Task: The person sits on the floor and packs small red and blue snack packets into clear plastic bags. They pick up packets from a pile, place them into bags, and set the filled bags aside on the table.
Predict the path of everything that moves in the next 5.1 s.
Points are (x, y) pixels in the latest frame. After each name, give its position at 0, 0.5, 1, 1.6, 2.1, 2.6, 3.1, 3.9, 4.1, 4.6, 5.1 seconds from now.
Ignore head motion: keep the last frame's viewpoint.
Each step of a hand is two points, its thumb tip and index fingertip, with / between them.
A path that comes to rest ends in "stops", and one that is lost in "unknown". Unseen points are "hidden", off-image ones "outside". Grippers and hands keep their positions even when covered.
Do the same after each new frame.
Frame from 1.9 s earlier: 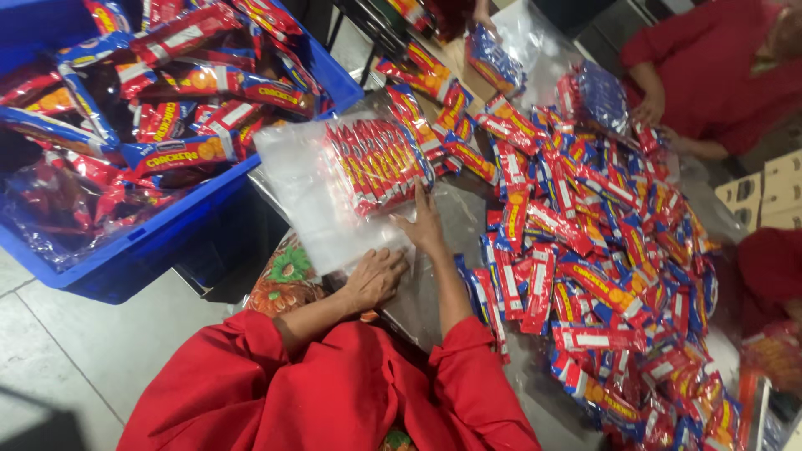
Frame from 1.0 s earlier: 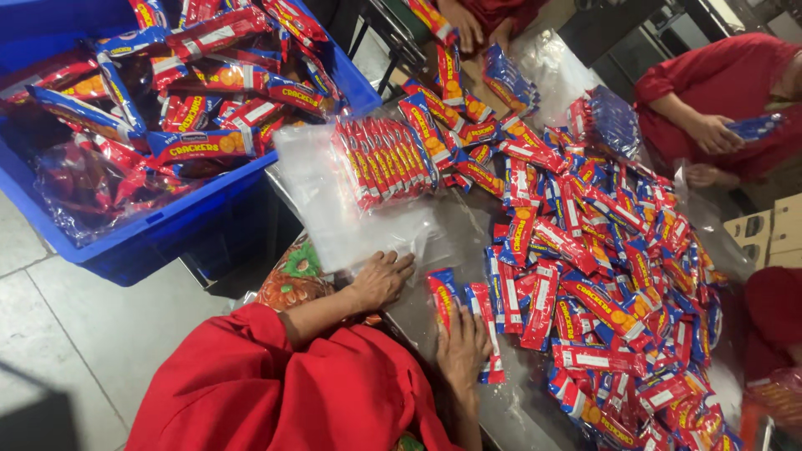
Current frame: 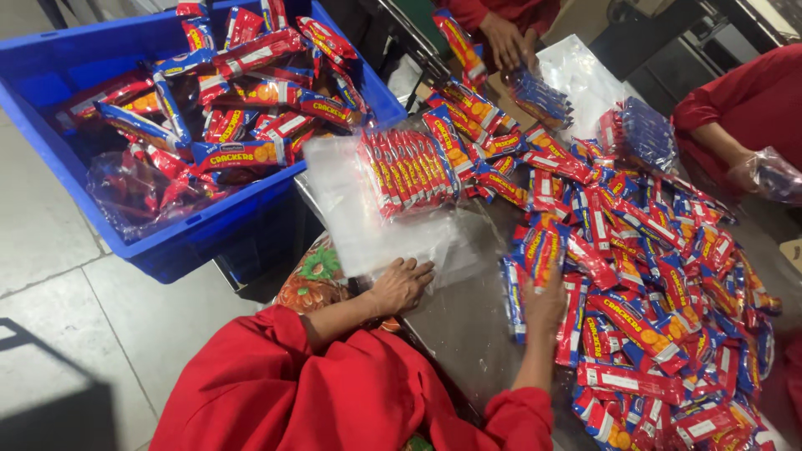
bunch of red and blue cracker packets: (539, 257) (526, 309) (497, 301) (503, 302) (504, 297) (511, 299) (509, 315) (505, 293) (505, 293) (505, 293) hidden
right hand: (529, 282)/(556, 260) (508, 328)/(531, 305) (482, 328)/(515, 311) (484, 326)/(519, 310) (484, 324)/(518, 308) (490, 322)/(524, 309) (502, 323)/(547, 303) (522, 198)/(586, 184) (515, 172)/(580, 143) (534, 154)/(605, 124) (527, 125)/(675, 73)

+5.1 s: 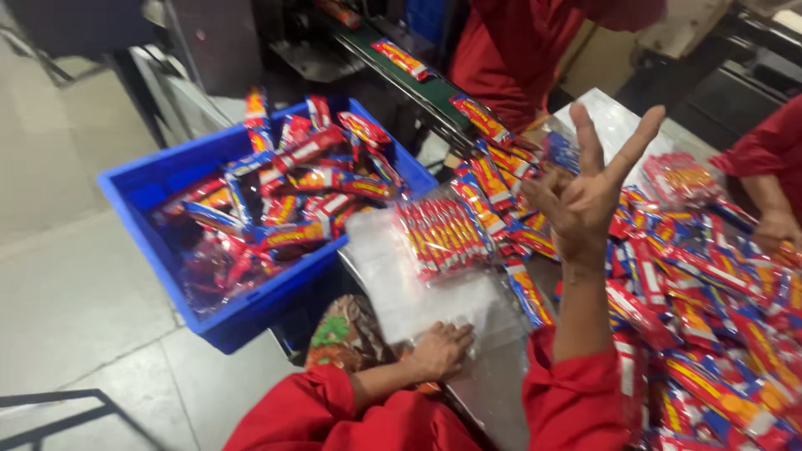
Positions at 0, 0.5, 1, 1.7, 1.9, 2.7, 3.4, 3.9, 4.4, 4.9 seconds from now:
bunch of red and blue cracker packets: hidden hidden hidden (552, 359) (564, 349) (543, 356) (567, 367) (567, 367) (572, 347) (579, 371)
red and blue cracker packet: (526, 291) (526, 291) (526, 291) (526, 291) (526, 291) (526, 291) (526, 284) (590, 322) (573, 343) hidden
right hand: (528, 182)/(655, 126) (540, 145)/(578, 111) (530, 197)/(559, 169) (550, 354)/(580, 341) (567, 344)/(588, 333) (536, 390)/(569, 365) (524, 299)/(536, 282) (571, 347)/(590, 333) (557, 373)/(577, 358) (565, 399)/(595, 382)

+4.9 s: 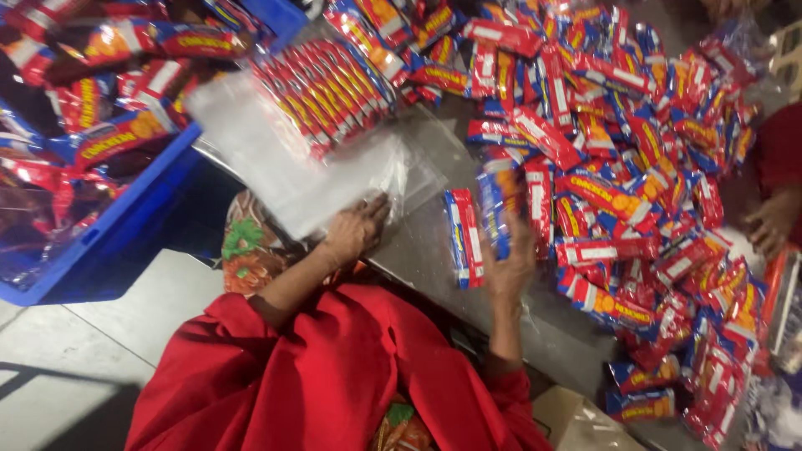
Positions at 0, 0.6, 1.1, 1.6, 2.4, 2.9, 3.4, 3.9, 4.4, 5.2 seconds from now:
bunch of red and blue cracker packets: (491, 215) (484, 210) (451, 216) (436, 192) (415, 209) (405, 194) (416, 156) (428, 172) stops
small stack of cracker packets: hidden hidden (501, 217) (501, 217) (501, 217) (501, 217) (501, 217) (497, 227) (505, 226) (441, 174)
left hand: (374, 233)/(387, 205) (387, 222)/(389, 214) (376, 227)/(385, 209) (377, 218)/(388, 198) (338, 214)/(341, 182) (385, 236)/(402, 190) (385, 241)/(405, 194) (383, 235)/(407, 193) (387, 232)/(405, 193) (400, 252)/(412, 209)
right hand: (484, 238)/(509, 215) (478, 233)/(503, 201) (454, 228)/(473, 193) (433, 223)/(455, 192) (418, 226)/(423, 191) (430, 216)/(432, 201) (422, 168)/(433, 156) (489, 241)/(505, 220) (511, 243)/(534, 224) (427, 236)/(421, 221)

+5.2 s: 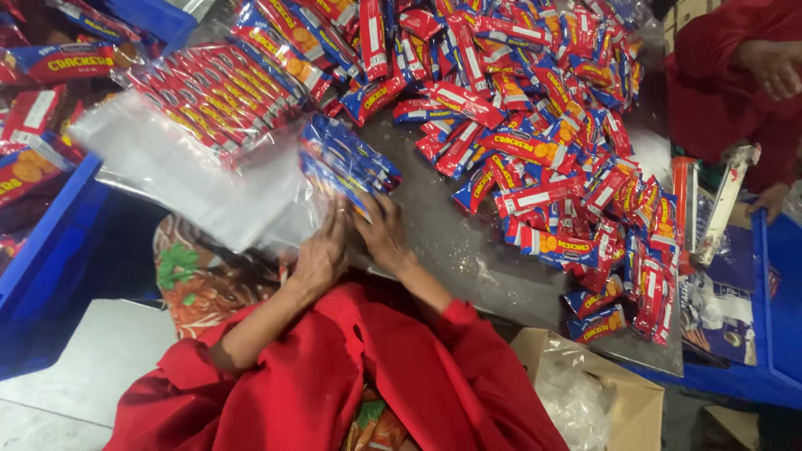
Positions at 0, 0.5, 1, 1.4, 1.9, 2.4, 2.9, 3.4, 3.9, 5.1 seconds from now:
bunch of red and blue cracker packets: (345, 163) (326, 147) (337, 164) stops
small stack of cracker packets: (360, 160) (346, 148) hidden hidden hidden hidden hidden hidden hidden hidden
red and blue cracker packet: hidden hidden (437, 129) (429, 188) (497, 148) hidden hidden hidden hidden hidden
red and blue cracker packet: hidden hidden hidden hidden hidden (448, 122) (449, 133) (469, 42) hidden hidden
handful of cracker packets: hidden hidden (277, 50) (277, 50) (277, 50) (277, 50) (277, 50) (277, 50) (289, 19) (348, 77)
left hand: (336, 247)/(338, 201) (322, 227)/(318, 178) (311, 224)/(320, 191) (315, 229)/(323, 188) (310, 241)/(323, 189) (298, 242)/(321, 195) (295, 241)/(321, 195) (296, 236)/(318, 198) (301, 237)/(312, 200) (305, 236)/(308, 200)
right hand: (359, 226)/(350, 212) (374, 179)/(378, 161) (421, 153)/(441, 133) (457, 192)/(437, 171) (486, 164)/(515, 139) (457, 166)/(453, 126) (458, 177)/(450, 135) (455, 93)/(478, 60) (320, 72)/(336, 11) (328, 73)/(325, 29)

